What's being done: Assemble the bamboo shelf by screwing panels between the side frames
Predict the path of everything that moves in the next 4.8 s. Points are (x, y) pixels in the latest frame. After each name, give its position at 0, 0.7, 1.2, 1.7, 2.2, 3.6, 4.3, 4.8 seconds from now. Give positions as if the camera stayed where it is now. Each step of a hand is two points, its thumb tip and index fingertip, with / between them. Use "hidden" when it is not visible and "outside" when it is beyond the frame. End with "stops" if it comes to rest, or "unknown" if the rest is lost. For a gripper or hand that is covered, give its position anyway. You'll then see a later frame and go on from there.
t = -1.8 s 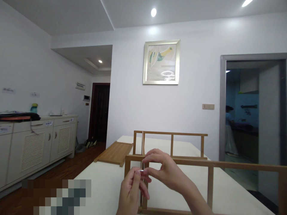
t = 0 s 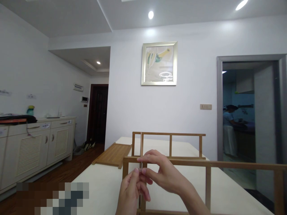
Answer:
right hand: (143, 168)/(138, 160) (142, 169)/(135, 168) (143, 168)/(136, 170) (142, 168)/(139, 170) (143, 171)/(141, 174) (146, 167)/(147, 176) (147, 170)/(145, 170) (146, 168)/(145, 169)

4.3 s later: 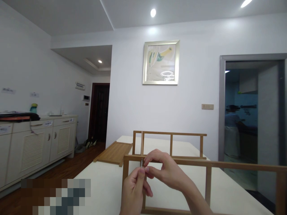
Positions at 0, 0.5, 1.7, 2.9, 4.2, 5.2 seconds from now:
metal hex key: (142, 164) (142, 163) (142, 165) (141, 162) (142, 165) (143, 170)
ladder-shaped bamboo side frame: (208, 189) (208, 189) (207, 190) (206, 189) (211, 196) (209, 191)
left hand: (144, 167)/(151, 176) (145, 165)/(151, 171) (143, 167)/(145, 164) (144, 167)/(145, 172) (142, 172)/(139, 166) (140, 180)/(143, 171)
right hand: (147, 168)/(146, 168) (147, 166)/(146, 167) (165, 202)/(162, 203) (165, 203)/(166, 211) (164, 211)/(166, 214) (162, 211)/outside

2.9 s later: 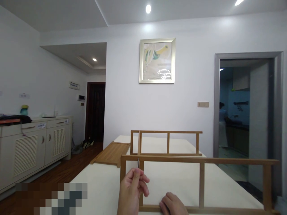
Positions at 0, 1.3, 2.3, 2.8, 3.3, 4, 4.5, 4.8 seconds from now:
metal hex key: (138, 164) (138, 167) (140, 171) (139, 173) (140, 170) (140, 171) (140, 173) (141, 171)
ladder-shaped bamboo side frame: (202, 185) (206, 192) (205, 188) stops
left hand: (141, 168)/(142, 173) (139, 173)/(136, 168) (137, 182)/(139, 173) (134, 177)/(140, 173) (136, 175)/(142, 175) (138, 174)/(142, 172) (139, 172)/(140, 172) (142, 172)/(138, 177)
right hand: (163, 201)/(163, 208) (162, 209)/(163, 213) (160, 210)/outside (159, 209)/outside (158, 209)/outside (157, 210)/(153, 201) outside outside

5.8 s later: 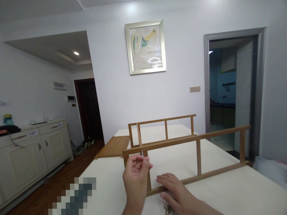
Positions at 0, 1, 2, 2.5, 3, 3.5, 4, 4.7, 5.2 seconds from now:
left hand: (147, 157)/(143, 159) (147, 160)/(148, 160) (145, 164)/(144, 158) (143, 165)/(145, 158) (143, 165)/(144, 158) (143, 166)/(144, 158) (146, 167)/(144, 156) (137, 165)/(144, 158) (141, 166)/(145, 161)
right hand: (163, 195)/(156, 181) (160, 199)/(154, 190) (160, 200)/(155, 191) (160, 200)/(155, 191) (160, 200)/(155, 191) (160, 194)/(156, 190) (160, 193)/(156, 190) (160, 194)/(156, 189) (161, 186)/(158, 187)

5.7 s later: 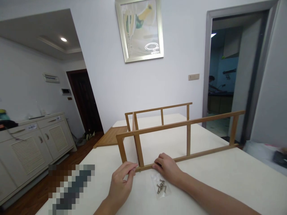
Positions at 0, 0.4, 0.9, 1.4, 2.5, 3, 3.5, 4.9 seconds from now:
metal hex key: (136, 168) (141, 175) (140, 176) (139, 176) (139, 175) (139, 176) (139, 175) (139, 178)
left hand: (134, 168)/(140, 165) (137, 180)/(143, 182) (136, 183)/(142, 186) (135, 182)/(142, 184) (137, 180)/(141, 174) (138, 178)/(139, 181) (139, 179)/(142, 182) (141, 182)/(137, 183)

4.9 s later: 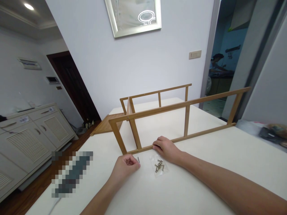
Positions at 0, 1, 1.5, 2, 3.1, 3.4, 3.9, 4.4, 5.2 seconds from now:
left hand: (140, 164)/(136, 165) (136, 164)/(139, 165) (136, 163)/(138, 164) (136, 163)/(138, 164) (135, 162)/(138, 162) (135, 162)/(136, 158) (135, 162)/(139, 157) (136, 163)/(142, 168) (137, 160)/(139, 158)

